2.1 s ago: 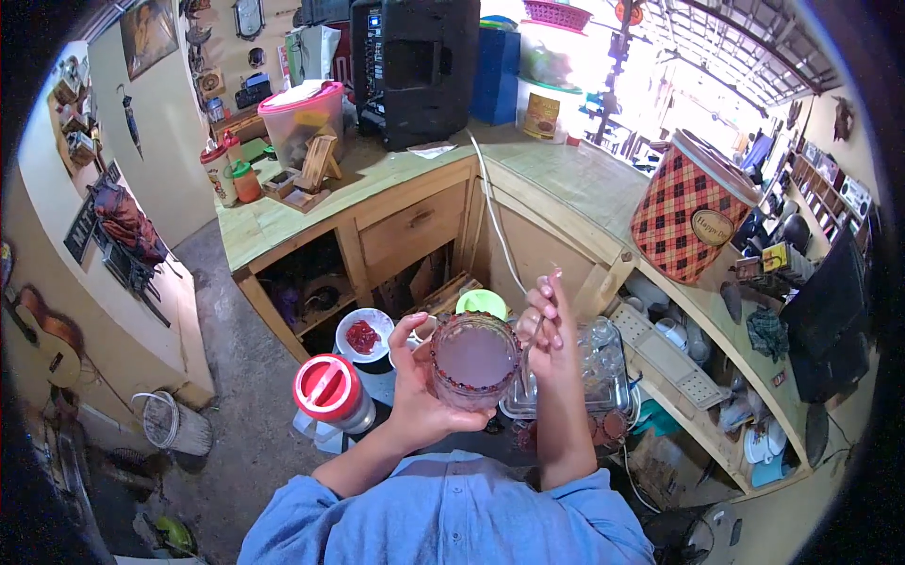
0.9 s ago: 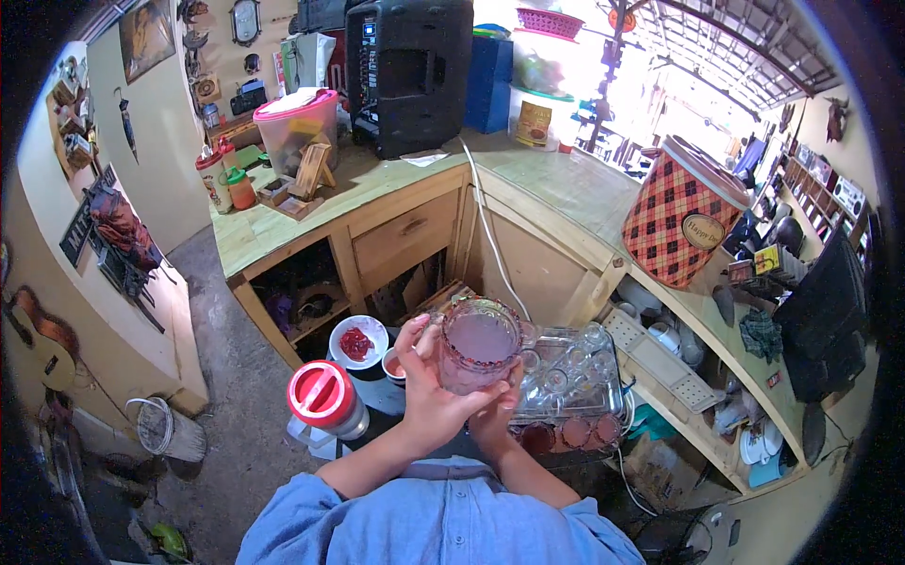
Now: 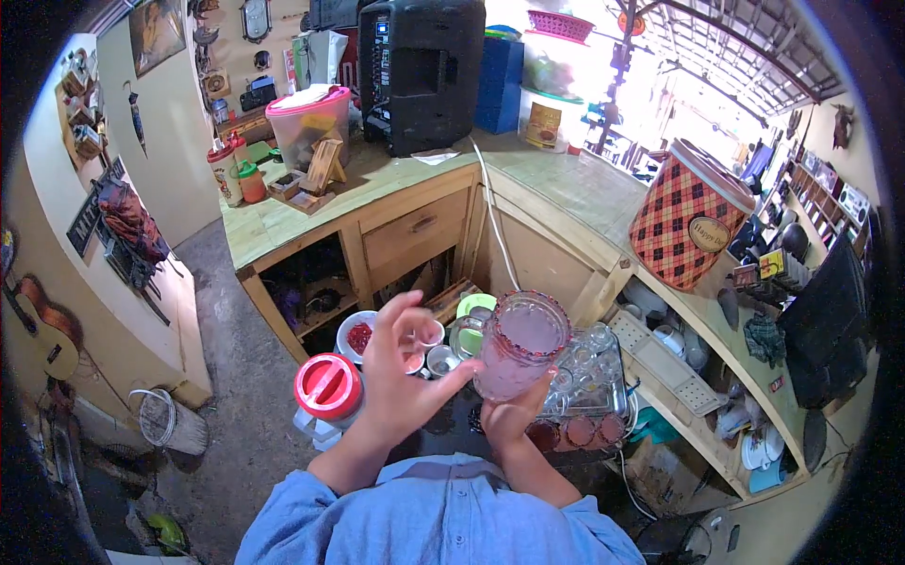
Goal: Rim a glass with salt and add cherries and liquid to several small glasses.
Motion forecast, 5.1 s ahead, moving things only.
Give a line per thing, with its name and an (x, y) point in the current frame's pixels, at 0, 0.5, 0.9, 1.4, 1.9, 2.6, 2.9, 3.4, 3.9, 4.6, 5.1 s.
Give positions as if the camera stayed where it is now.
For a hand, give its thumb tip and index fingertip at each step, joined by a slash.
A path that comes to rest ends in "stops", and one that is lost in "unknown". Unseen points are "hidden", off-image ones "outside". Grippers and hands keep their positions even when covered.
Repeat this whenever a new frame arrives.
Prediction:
glass mug with red-coated rim: (519, 345) (513, 342) (489, 326) (496, 322) (494, 320) (491, 328) (494, 329) (496, 348) (497, 365) (504, 376) (506, 383)
metal spoon: hidden hidden (576, 334) (505, 386) (506, 386) (528, 382) (533, 391) (568, 395) (575, 376) (566, 336) (563, 344)
left hand: (479, 372)/(421, 298) (499, 391)/(470, 324) (488, 373)/(436, 324) (481, 372)/(441, 330) (482, 368)/(439, 333) (479, 383)/(435, 336) (484, 378)/(437, 339) (481, 395)/(440, 338) (474, 410)/(442, 342) (471, 421)/(447, 349) (475, 425)/(454, 349)
right hand: (552, 371)/(534, 341) (546, 359)/(524, 337) (631, 379)/(608, 372) (511, 458)/(588, 450) (506, 454)/(575, 456) (603, 449)/(614, 433) (649, 441)/(628, 427) (680, 380)/(659, 383) (667, 330)/(655, 340) (623, 302)/(621, 310) (611, 302)/(611, 311)

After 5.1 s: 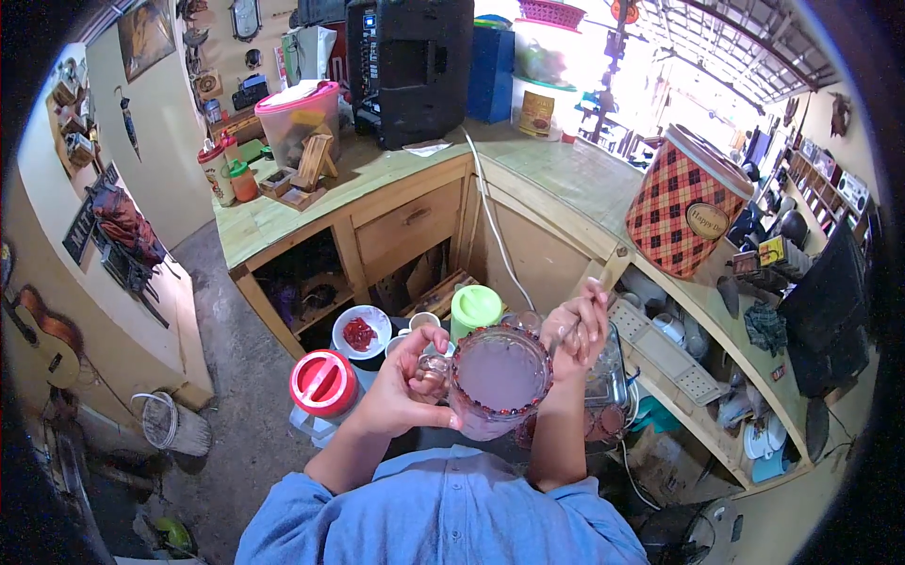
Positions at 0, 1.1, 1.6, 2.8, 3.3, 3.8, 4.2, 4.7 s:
glass mug with red-coated rim: (498, 379) (466, 306) (450, 313) (477, 378) (442, 382) (426, 409) (435, 417) (438, 413)
metal spoon: (559, 336) (471, 369) (504, 376) (534, 337) (553, 377) (552, 426) (528, 428) (508, 421)
left hand: (466, 421)/(444, 344) (461, 355)/(417, 329) (446, 354)/(400, 328) (445, 410)/(423, 349) (428, 410)/(409, 370) (400, 400)/(403, 393) (413, 406)/(412, 403) (414, 397)/(417, 394)
right hand: (608, 292)/(607, 302) (587, 455)/(540, 430) (600, 462)/(569, 433) (587, 298)/(580, 310) (575, 359)/(575, 361) (584, 402)/(580, 402) (583, 415)/(563, 406) (539, 425)/(538, 412)

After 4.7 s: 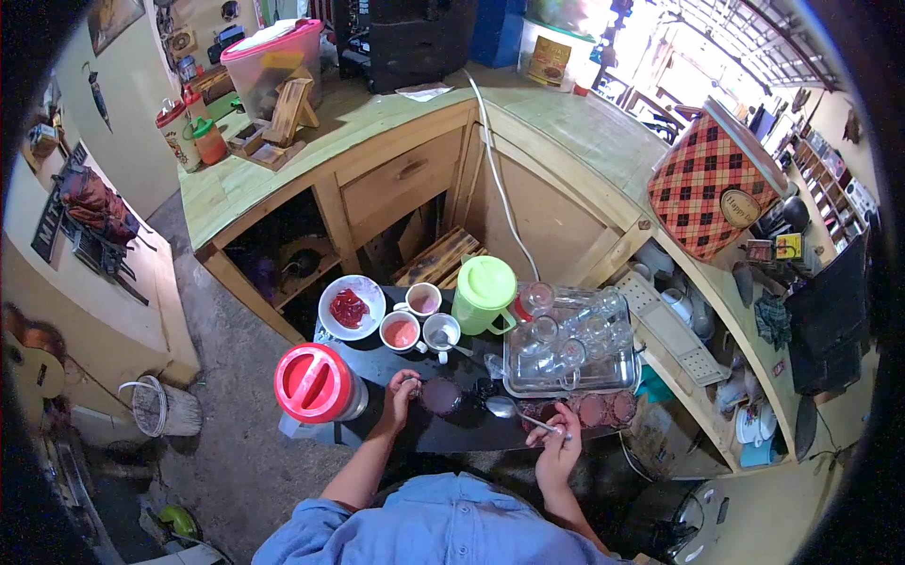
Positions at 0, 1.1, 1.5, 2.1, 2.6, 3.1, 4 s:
metal spoon: (523, 417) (443, 397) (442, 399) hidden hidden hidden hidden
right hand: (556, 423)/(555, 407) (447, 404)/(442, 398) (447, 400)/(442, 395) (447, 398)/(444, 393) (446, 402)/(443, 397) (446, 397)/(442, 393) (447, 393)/(443, 389)

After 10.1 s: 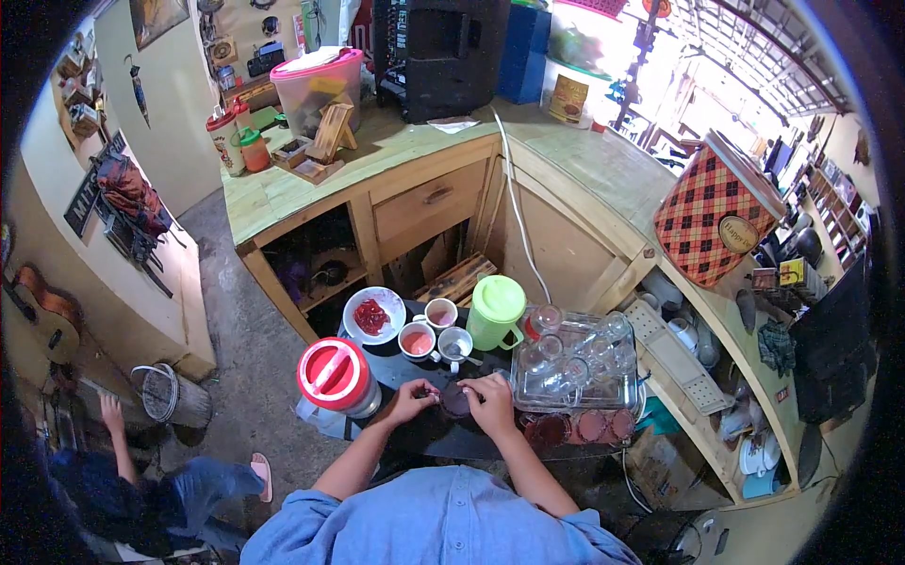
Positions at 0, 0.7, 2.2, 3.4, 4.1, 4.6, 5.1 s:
glass mug with red-coated rim: (454, 400) (456, 400) (480, 402) stops
left hand: (437, 398)/(436, 393) (439, 398)/(438, 392) (464, 397)/(465, 391) (469, 399)/(469, 395) stops
right hand: (467, 391)/(464, 387) (469, 393)/(467, 389) (498, 395)/(495, 391) stops

